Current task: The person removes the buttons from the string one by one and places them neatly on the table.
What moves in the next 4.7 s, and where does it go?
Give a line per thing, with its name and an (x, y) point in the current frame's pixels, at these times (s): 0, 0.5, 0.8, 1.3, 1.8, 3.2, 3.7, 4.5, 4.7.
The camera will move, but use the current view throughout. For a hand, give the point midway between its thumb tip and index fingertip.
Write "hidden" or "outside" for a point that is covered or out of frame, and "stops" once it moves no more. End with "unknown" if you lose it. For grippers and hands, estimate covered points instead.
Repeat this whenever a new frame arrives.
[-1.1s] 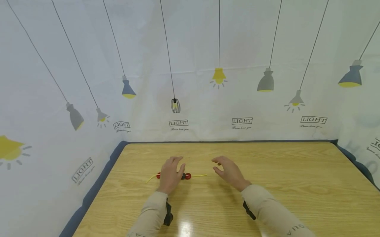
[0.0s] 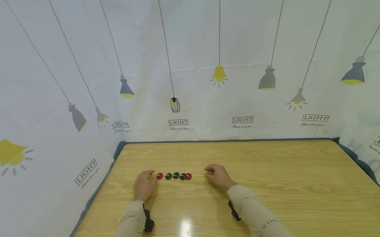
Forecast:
yellow string with buttons: (179, 176) (177, 175) (177, 174) (177, 175) (178, 178) (214, 189) (228, 192) (241, 191) (241, 191)
red button: (160, 176) (160, 175) (160, 175) (160, 175) (160, 177) (188, 181) (200, 181) (213, 182) (214, 182)
black button: (169, 176) (169, 176) (168, 176) (169, 176) (169, 176) (198, 180) (210, 180) (223, 181) (224, 181)
left hand: (158, 171) (158, 173) (157, 174) (157, 175) (157, 177) (181, 176) (194, 175) (206, 177) (206, 177)
right hand: (205, 170) (203, 172) (203, 172) (203, 173) (205, 174) (235, 175) (246, 176) (260, 178) (262, 178)

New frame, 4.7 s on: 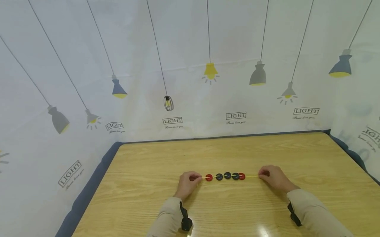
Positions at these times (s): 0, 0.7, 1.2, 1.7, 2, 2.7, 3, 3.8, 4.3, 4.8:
yellow string with buttons: (230, 176) (230, 176) (230, 176) (224, 176) (241, 175) stops
right hand: (256, 173) (255, 173) (246, 167) (221, 170) (213, 171) (212, 174) stops

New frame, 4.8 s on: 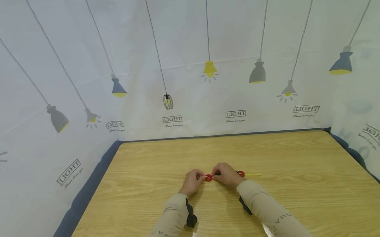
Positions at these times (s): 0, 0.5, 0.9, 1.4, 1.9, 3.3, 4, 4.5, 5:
yellow string with buttons: (238, 173) (239, 174) (240, 174) (241, 173) (241, 173) (224, 174) stops
red button: (208, 178) (210, 175) (210, 175) (213, 172) (214, 172) (213, 169) (210, 170) (202, 170) (196, 170)
left hand: (205, 174) (207, 173) (206, 170) (208, 167) (209, 170) (213, 167) (212, 167) (203, 167) (198, 168)
right hand: (212, 174) (212, 172) (212, 172) (213, 171) (213, 168) (213, 166) (214, 166) stops

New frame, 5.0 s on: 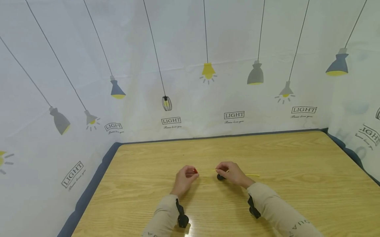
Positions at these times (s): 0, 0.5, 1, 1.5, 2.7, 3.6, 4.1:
left hand: (197, 169) (194, 170) (194, 172) (194, 172) (211, 168) (212, 167) (211, 170)

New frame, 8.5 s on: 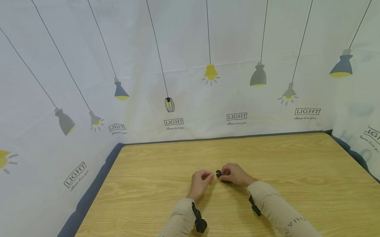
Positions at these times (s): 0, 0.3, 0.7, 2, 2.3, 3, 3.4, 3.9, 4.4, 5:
black button: (218, 174) (218, 178) (220, 177) (219, 176) (220, 176) (218, 174) (214, 175) (205, 174) (197, 174) (189, 174)
left hand: (213, 171) (213, 171) (213, 172) (215, 172) (216, 173) (219, 171) (214, 170) (206, 169) (199, 171) (191, 171)

